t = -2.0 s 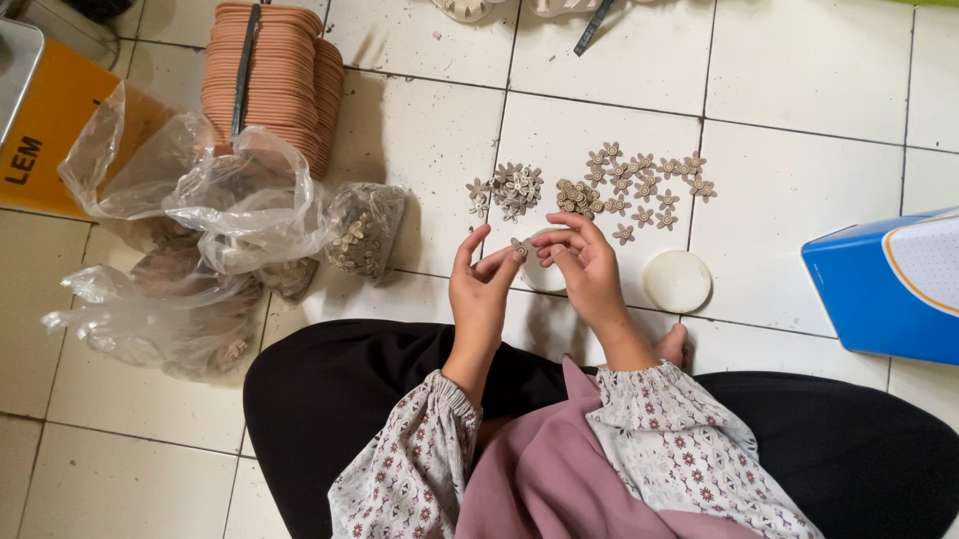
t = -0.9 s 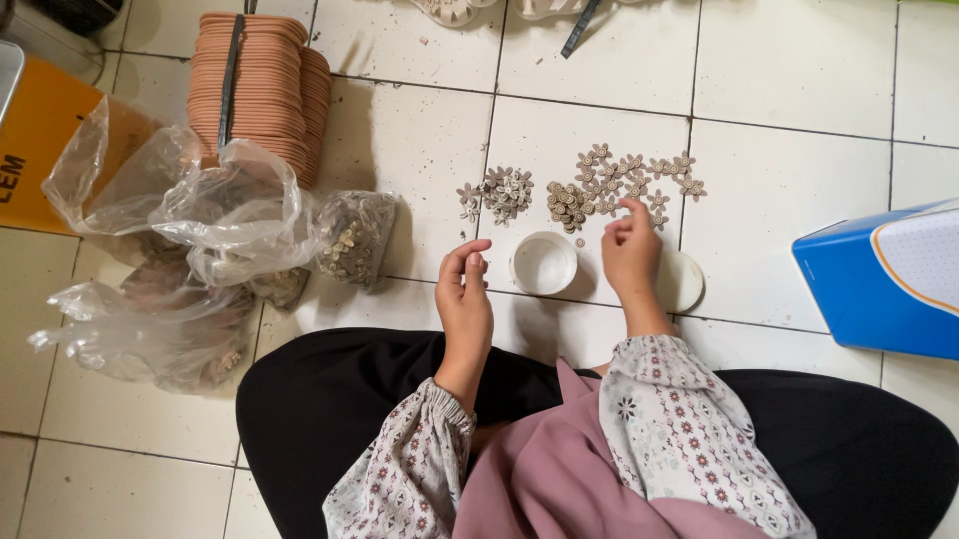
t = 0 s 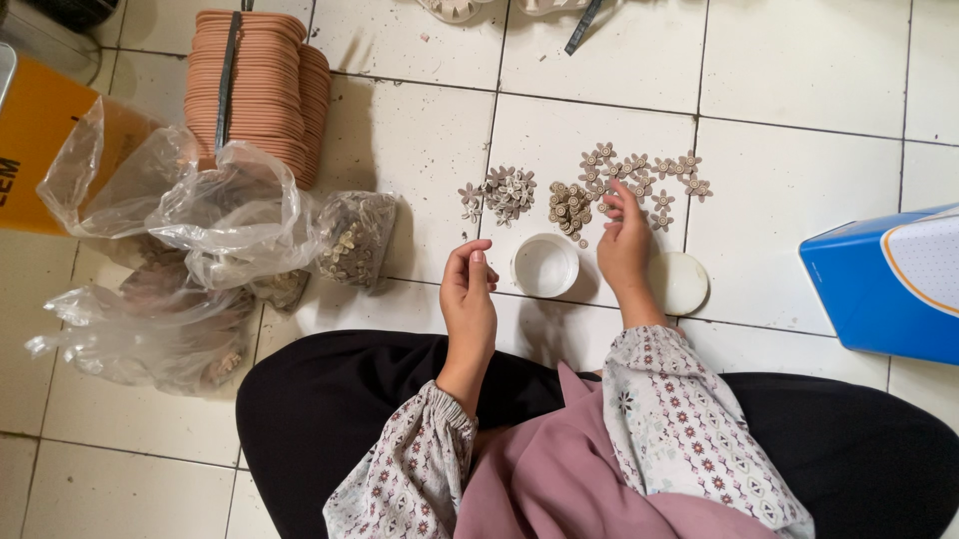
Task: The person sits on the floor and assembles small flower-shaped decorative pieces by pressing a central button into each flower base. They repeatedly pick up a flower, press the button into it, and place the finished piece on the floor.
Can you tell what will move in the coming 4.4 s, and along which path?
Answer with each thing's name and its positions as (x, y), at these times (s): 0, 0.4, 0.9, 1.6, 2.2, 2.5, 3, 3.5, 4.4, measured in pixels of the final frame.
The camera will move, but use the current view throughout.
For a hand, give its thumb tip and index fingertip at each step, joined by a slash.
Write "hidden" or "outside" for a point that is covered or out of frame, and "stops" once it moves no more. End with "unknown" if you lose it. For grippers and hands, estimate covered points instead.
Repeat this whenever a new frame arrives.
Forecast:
small taupe flower piece: (505, 214) (505, 214) (505, 214) (505, 214) (505, 214) (505, 214) (513, 214) (502, 239) (502, 239)
left hand: (477, 253)/(492, 247) (480, 253)/(490, 244) (483, 253)/(491, 243) (482, 253)/(490, 243) (485, 254)/(491, 243) (495, 246)/(494, 235) (498, 226)/(493, 227) (476, 249)/(479, 245) (492, 256)/(495, 245)
right hand: (615, 223)/(610, 178) (611, 230)/(600, 178) (620, 229)/(608, 183) (628, 231)/(620, 184) (605, 236)/(609, 194) (603, 229)/(604, 190) (596, 247)/(599, 211) (579, 272)/(573, 235) (578, 290)/(538, 264)

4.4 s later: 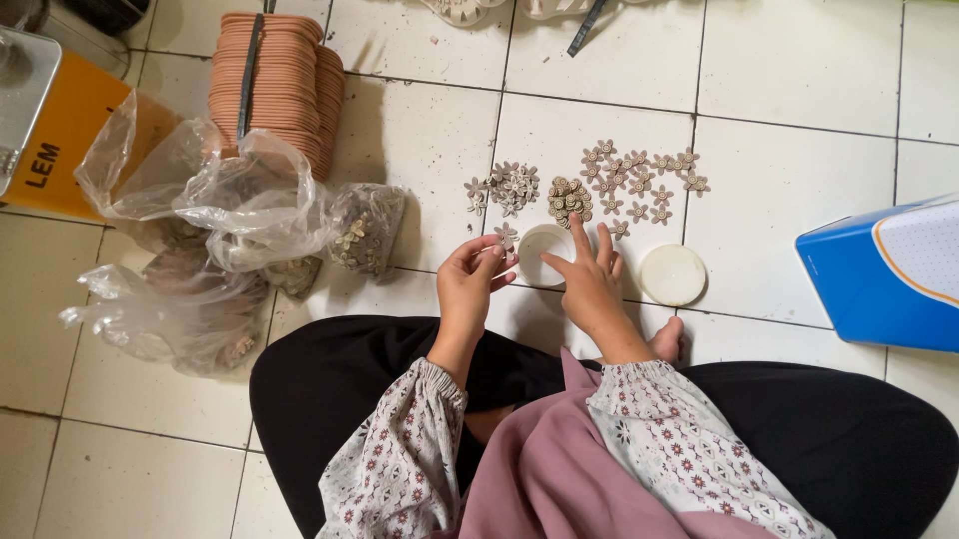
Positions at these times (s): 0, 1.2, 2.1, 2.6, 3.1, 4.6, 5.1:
small taupe flower piece: (505, 252) (523, 249) (513, 239) (519, 244) (519, 242) stops
left hand: (497, 251)/(499, 240) (513, 250)/(516, 241) stops
right hand: (580, 287)/(541, 261) (619, 269)/(591, 233) (593, 272)/(561, 241) (569, 280)/(540, 246) (563, 281)/(529, 247) (570, 276)/(520, 247) (568, 271)/(520, 249)

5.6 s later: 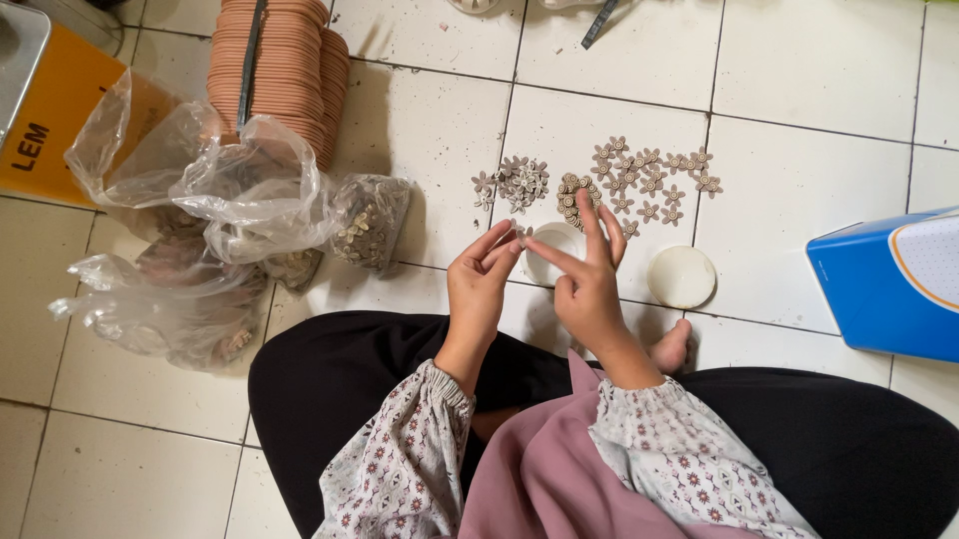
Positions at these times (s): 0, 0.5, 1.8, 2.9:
right hand: (572, 276)/(529, 246) (587, 269)/(546, 241) (584, 260)/(540, 247) (581, 239)/(593, 189)

